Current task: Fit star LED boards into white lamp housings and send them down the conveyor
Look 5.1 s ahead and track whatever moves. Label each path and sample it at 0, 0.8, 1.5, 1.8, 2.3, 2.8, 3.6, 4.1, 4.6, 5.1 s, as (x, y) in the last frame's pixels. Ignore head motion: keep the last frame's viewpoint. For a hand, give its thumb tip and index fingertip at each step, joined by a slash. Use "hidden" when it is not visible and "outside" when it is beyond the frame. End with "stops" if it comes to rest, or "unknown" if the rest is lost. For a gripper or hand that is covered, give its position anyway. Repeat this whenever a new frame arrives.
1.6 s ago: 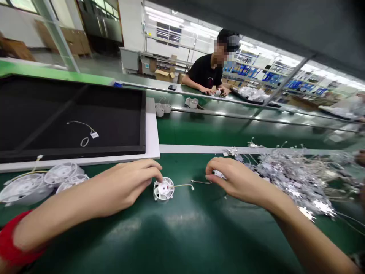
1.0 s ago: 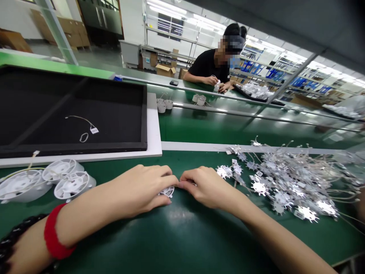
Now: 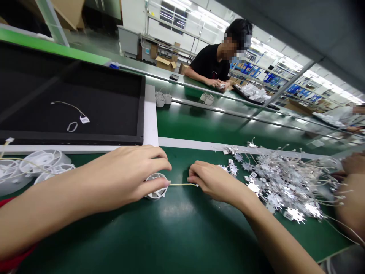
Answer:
white round lamp housing: (156, 186) (151, 187) (151, 187) (151, 187) (151, 187) (151, 187) (165, 188) (165, 188) (163, 185) (163, 184)
star LED board with wire: hidden (163, 144) (175, 167) (173, 167) (173, 168) (173, 173) (166, 185) (166, 186) (164, 184) (164, 183)
left hand: (165, 178)/(166, 175) (173, 161)/(175, 155) (188, 160)/(178, 170) (193, 162)/(176, 172) (188, 169)/(174, 169) (178, 183)/(179, 163) (163, 196)/(163, 183) (165, 197)/(168, 183) (164, 192)/(167, 179) (161, 182)/(159, 174)
right hand: (191, 176)/(193, 182) (207, 103)/(213, 119) (181, 170)/(174, 177) (181, 169)/(179, 181) (172, 172)/(170, 177) (175, 171)/(181, 184) (173, 181)/(175, 191) (179, 182)/(174, 186) (184, 184)/(175, 189) (177, 184)/(172, 181)

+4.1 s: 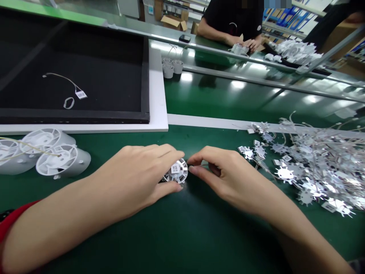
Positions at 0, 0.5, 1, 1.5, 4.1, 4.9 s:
white round lamp housing: (176, 172) (173, 169) (173, 169) (191, 148) (192, 131) (192, 131)
star LED board with wire: (177, 169) (174, 166) (175, 166) (191, 146) (193, 128) (193, 128)
white round lamp housing: (62, 161) (62, 161) (62, 161) (65, 163) hidden (171, 168)
left hand: (175, 181)/(179, 166) (175, 176)/(178, 162) (171, 167)/(167, 157) (51, 164)/(78, 148) unknown
right hand: (192, 166)/(186, 170) (199, 168)/(188, 173) (191, 169)/(184, 165) (194, 149)/(186, 137) (205, 157)/(196, 149) (242, 139)/(242, 152)

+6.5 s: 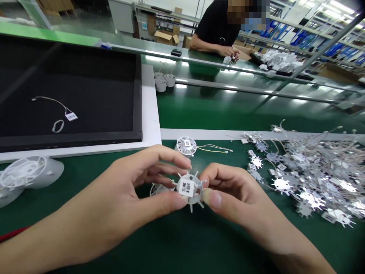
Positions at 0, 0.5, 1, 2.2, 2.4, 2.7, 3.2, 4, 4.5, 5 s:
white round lamp housing: (161, 191) (161, 191) (161, 191) hidden hidden hidden hidden (172, 201) (166, 198) (166, 197)
star LED board with wire: (190, 190) (180, 190) (179, 184) (191, 221) (196, 228) (186, 211) (181, 195) (180, 191) (168, 193) (167, 194)
left hand: (188, 194)/(191, 176) (189, 186)/(190, 177) (193, 178)/(189, 180) (192, 227)/(205, 229) (176, 231)/(202, 235) (187, 218)/(188, 210) (194, 195)/(192, 188) (173, 198)/(179, 185) (161, 210)/(161, 192) (162, 213)/(166, 190)
right hand: (193, 200)/(196, 200) (189, 187)/(182, 198) (216, 192)/(193, 192) (183, 214)/(204, 239) (185, 229)/(206, 234) (187, 214)/(203, 221) (189, 194)/(197, 210) (178, 192)/(185, 204) (176, 189)/(179, 201) (174, 190)/(177, 200)

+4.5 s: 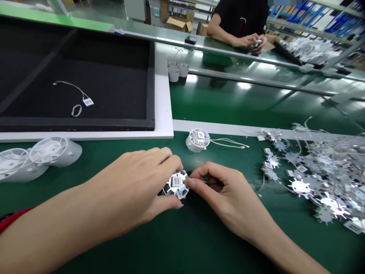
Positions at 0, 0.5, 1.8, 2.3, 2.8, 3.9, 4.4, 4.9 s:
white round lamp housing: (176, 186) (176, 186) (177, 145) stops
star LED board with wire: (178, 183) (177, 183) (178, 141) stops
white round lamp housing: (55, 151) (55, 151) (55, 151) (57, 155) (156, 199) hidden hidden (179, 203)
left hand: (171, 198)/(173, 180) (172, 201)/(178, 179) (149, 137)/(165, 131) (67, 157)/(72, 141) (108, 188)/(162, 184) unknown
right hand: (188, 179)/(191, 191) (186, 179)/(189, 190) (213, 162)/(206, 165) (215, 169)/(209, 176) (195, 194)/(188, 202) (214, 203)/(210, 206) (266, 178)/(259, 181) (319, 166)/(331, 163)

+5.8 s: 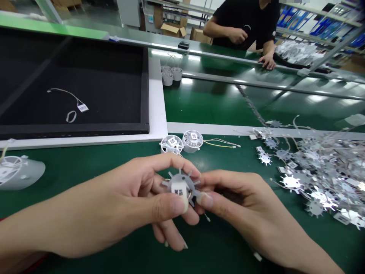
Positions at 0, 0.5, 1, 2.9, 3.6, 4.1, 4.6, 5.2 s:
white round lamp housing: hidden hidden hidden (167, 193) (168, 193) (168, 193) (171, 201) (182, 194)
star LED board with wire: (182, 188) (174, 189) (164, 195) (166, 191) (164, 189) (169, 183) (172, 186) (191, 177)
right hand: (190, 195)/(181, 193) (185, 189)/(181, 206) (184, 187)/(179, 199) (188, 189)/(183, 196) (190, 190)/(186, 201) (191, 186)/(186, 193) (182, 218)/(182, 187) (186, 209)/(194, 177)

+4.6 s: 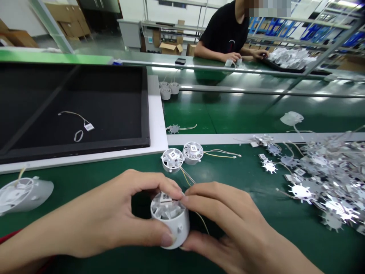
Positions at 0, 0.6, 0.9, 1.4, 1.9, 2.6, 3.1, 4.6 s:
white round lamp housing: (171, 219) (179, 212) (173, 205) (158, 190) (156, 186) (151, 179) hidden (153, 173)
star LED board with wire: (168, 205) (179, 196) (173, 195) (159, 189) (157, 185) (151, 175) hidden (154, 172)
star LED board with wire: (174, 129) (174, 129) (174, 129) (174, 129) (176, 117) hidden (176, 218) (183, 195)
left hand: (170, 224)/(180, 204) (180, 253)/(189, 189) (169, 222)/(187, 189) (143, 199)/(178, 180) (141, 198)/(173, 173) (150, 181)/(172, 153) (169, 212)/(179, 210) (180, 215)/(156, 231)
right hand: (181, 238)/(182, 203) (185, 228)/(192, 194) (185, 225)/(185, 197) (178, 127)/(169, 119) (179, 128)/(181, 121) (213, 173)/(212, 150) (177, 225)/(184, 185) (193, 191)/(185, 193)

